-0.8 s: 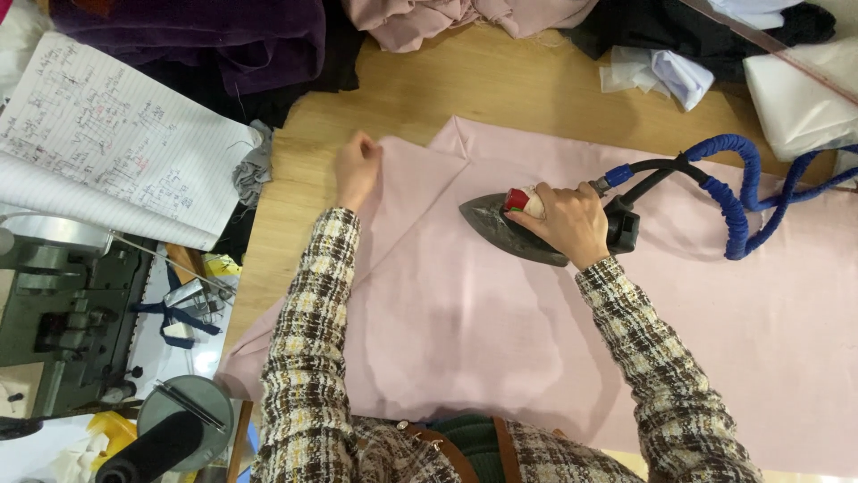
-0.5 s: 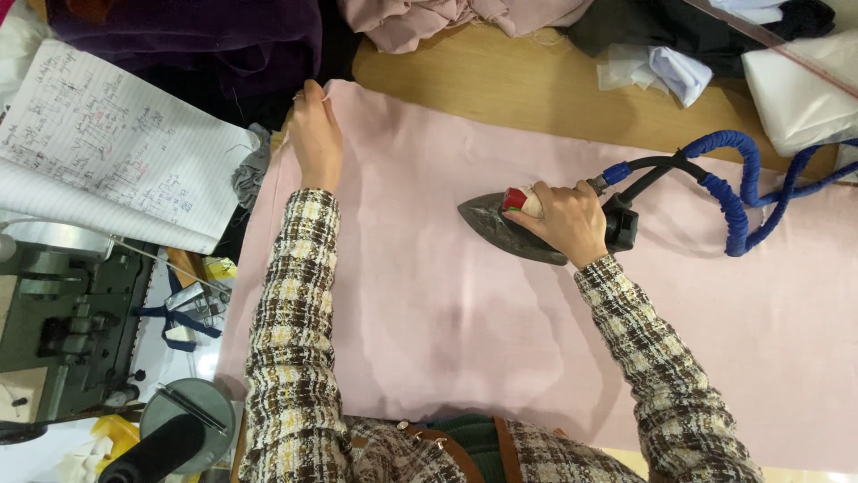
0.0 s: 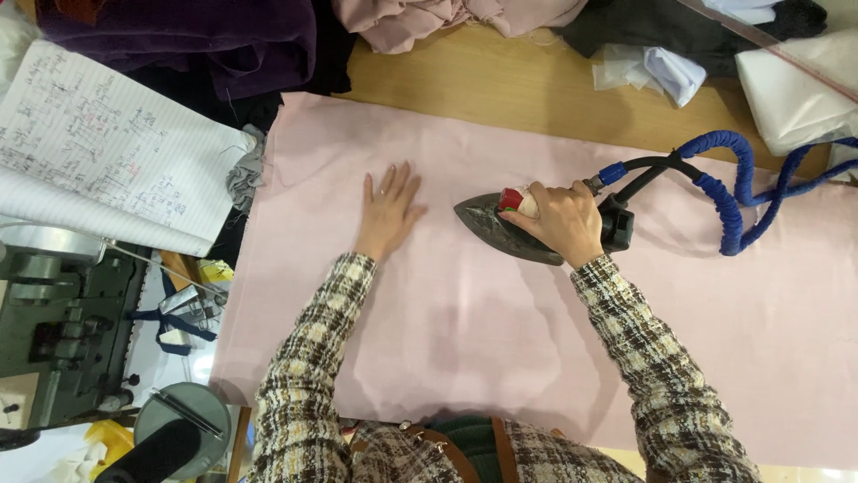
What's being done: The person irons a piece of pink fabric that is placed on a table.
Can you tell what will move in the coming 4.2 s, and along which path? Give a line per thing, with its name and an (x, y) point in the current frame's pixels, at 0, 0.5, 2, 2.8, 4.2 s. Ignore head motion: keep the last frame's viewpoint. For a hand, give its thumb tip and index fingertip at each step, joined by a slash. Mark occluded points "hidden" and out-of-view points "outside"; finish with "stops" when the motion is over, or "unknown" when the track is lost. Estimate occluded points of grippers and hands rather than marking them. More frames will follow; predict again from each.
steam iron with blue hose: (532, 225) (530, 221) (475, 155) (516, 308) (433, 230)
large pink fabric sheet: (536, 288) (536, 288) (516, 272) stops
left hand: (422, 200)/(416, 172) (336, 162)/(310, 142) (465, 372)/(451, 333) (469, 400)/(451, 360) (287, 362)/(248, 349)
right hand: (505, 218)/(537, 200) (500, 210)/(533, 192) (436, 125)/(475, 112) (487, 308)/(516, 289) (386, 210)/(424, 192)

